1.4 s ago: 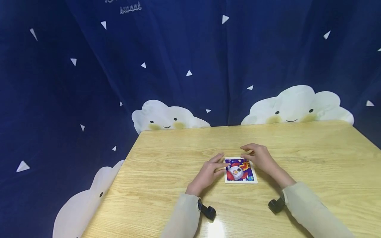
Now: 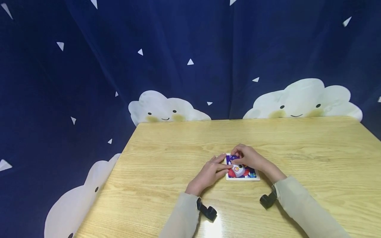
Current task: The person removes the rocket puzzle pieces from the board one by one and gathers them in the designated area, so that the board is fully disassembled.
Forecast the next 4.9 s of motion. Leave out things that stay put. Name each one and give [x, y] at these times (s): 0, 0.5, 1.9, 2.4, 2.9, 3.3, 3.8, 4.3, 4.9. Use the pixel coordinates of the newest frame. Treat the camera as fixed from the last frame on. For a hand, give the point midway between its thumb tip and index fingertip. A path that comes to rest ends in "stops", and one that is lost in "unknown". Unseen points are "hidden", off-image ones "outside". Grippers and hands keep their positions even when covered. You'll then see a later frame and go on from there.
purple corner puzzle piece: [230, 159] [230, 159] [231, 159] [230, 159] [231, 158] [232, 157] [235, 156] [241, 156] [248, 155]
right hand: [233, 158] [233, 158] [234, 157] [234, 157] [235, 155] [236, 154] [239, 153] [245, 153] [252, 152]

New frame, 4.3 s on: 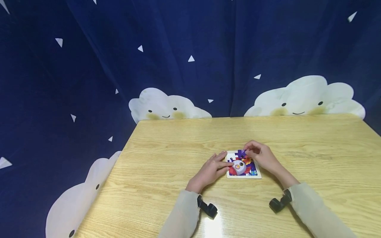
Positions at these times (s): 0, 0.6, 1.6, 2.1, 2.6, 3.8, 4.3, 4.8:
purple corner puzzle piece: [242, 154] [249, 153] [266, 153] [271, 154] [271, 154] [269, 155] stops
right hand: [246, 151] [254, 150] [270, 150] [276, 151] [276, 151] [274, 153] stops

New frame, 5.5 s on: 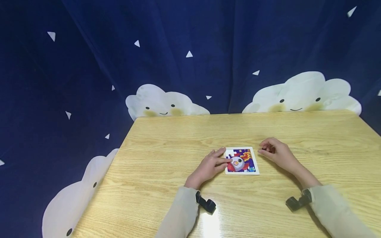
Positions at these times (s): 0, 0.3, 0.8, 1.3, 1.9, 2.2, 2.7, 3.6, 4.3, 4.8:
right hand: [261, 149] [253, 150] [244, 151] [240, 153] [238, 153] [238, 152] [239, 152] [241, 152] [241, 148] [244, 147]

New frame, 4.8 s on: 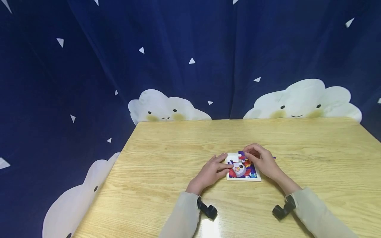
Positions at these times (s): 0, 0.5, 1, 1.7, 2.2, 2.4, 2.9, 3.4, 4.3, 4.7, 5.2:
purple and red puzzle piece: [243, 155] [249, 155] [259, 155] [271, 155] [280, 155] [284, 155] stops
right hand: [245, 152] [252, 152] [261, 152] [275, 151] [284, 151] [288, 151] [290, 151] [289, 153] stops

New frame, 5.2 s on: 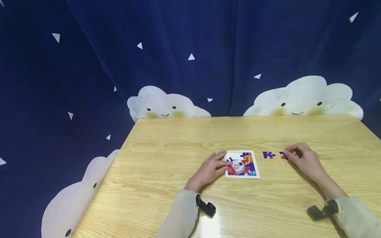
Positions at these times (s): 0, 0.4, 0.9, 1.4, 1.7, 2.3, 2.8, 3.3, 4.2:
right hand: [287, 151] [272, 154] [253, 155] [248, 156] [247, 156] [248, 157] [248, 157] [250, 154] [253, 150]

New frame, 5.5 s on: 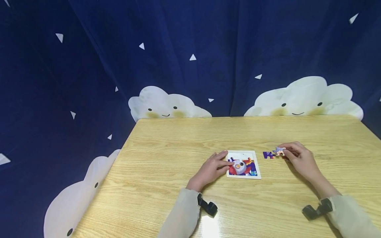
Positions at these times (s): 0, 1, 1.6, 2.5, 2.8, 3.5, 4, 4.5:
purple and orange puzzle piece: [280, 151] [300, 154] [304, 154] stops
right hand: [282, 148] [305, 150] [309, 151] [305, 155] [307, 152] [280, 156] [250, 159] [237, 160]

